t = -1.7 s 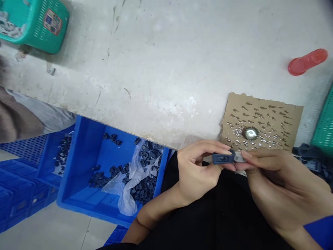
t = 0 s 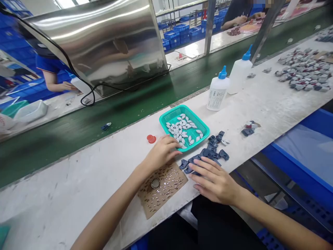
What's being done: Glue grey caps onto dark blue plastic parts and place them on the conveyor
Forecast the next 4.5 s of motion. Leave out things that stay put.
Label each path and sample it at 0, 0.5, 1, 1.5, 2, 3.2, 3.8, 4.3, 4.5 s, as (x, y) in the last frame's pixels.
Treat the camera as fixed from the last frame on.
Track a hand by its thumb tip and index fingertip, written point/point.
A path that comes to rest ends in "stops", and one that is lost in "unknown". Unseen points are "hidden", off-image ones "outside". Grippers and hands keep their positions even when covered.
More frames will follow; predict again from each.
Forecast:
green basket of grey caps: (184, 128) (182, 121) stops
pile of dark blue plastic parts: (206, 154) (206, 154) (211, 154) (211, 152) (209, 152) (224, 144) (230, 124) (227, 122) (221, 122)
grey and red assembled piece: (252, 126) (252, 126) (252, 126) (250, 123) (258, 110) (256, 113) stops
left hand: (182, 152)/(182, 149) (214, 182)/(196, 156) (222, 164)/(205, 147) (221, 162)/(206, 146) (219, 165)/(202, 148) (237, 161)/(216, 136) (246, 139)/(220, 116) (245, 140)/(217, 117) (209, 142)/(206, 127)
right hand: (197, 185)/(190, 176) (259, 142)/(257, 138) (253, 135)/(260, 123) (250, 123)/(248, 119) (258, 109)/(257, 109) (244, 134)/(244, 124) (233, 117)/(232, 113) (237, 119)/(240, 109) (221, 133)/(231, 113)

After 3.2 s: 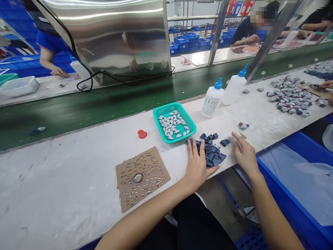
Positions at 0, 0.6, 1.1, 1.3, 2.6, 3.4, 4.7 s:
green basket of grey caps: (174, 122) (174, 122) (174, 122) (174, 122) (191, 146) (193, 148) (189, 143)
pile of dark blue plastic parts: (210, 151) (219, 133) (216, 130) (211, 130) (207, 123) (206, 128) (206, 128)
left hand: (219, 168)/(204, 142) (231, 148)/(211, 124) (230, 149)/(208, 124) (196, 146)/(196, 131) (200, 174)/(201, 163) (206, 185)/(203, 169) outside
right hand: (230, 143)/(232, 135) (223, 127)/(222, 123) (225, 129)/(230, 121) (209, 139)/(221, 123) (208, 128)/(209, 117) (206, 137)/(205, 125) (184, 159)/(187, 149)

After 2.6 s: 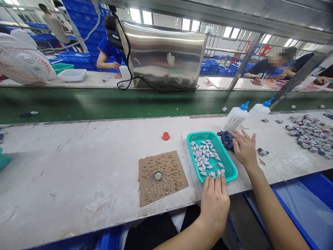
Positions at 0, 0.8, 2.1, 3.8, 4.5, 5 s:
grey cap: hidden hidden (211, 161) hidden (164, 178) (159, 187)
left hand: (220, 185)/(222, 174) (230, 196)/(227, 180) outside (116, 213)/(129, 200) (138, 219)/(129, 206) (145, 216)/(134, 206)
right hand: (228, 144)/(230, 134) (232, 150)/(230, 140) (207, 166)/(209, 158) unknown

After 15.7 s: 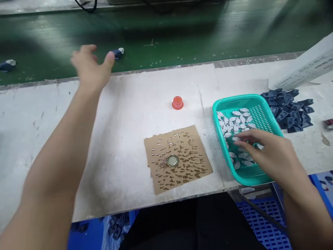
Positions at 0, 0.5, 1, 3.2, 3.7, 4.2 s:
dark blue plastic part: hidden hidden hidden (142, 99) (123, 57) (123, 57)
grey cap: (237, 139) (236, 163) hidden (152, 99) (131, 56) (131, 56)
right hand: (236, 143)/(235, 140) (236, 168)/(230, 162) unknown

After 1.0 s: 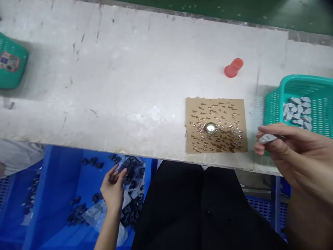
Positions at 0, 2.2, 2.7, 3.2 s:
dark blue plastic part: hidden (195, 46) outside outside
grey cap: hidden (207, 50) outside outside
left hand: (128, 168)/(121, 165) (206, 46)/(192, 47) unknown

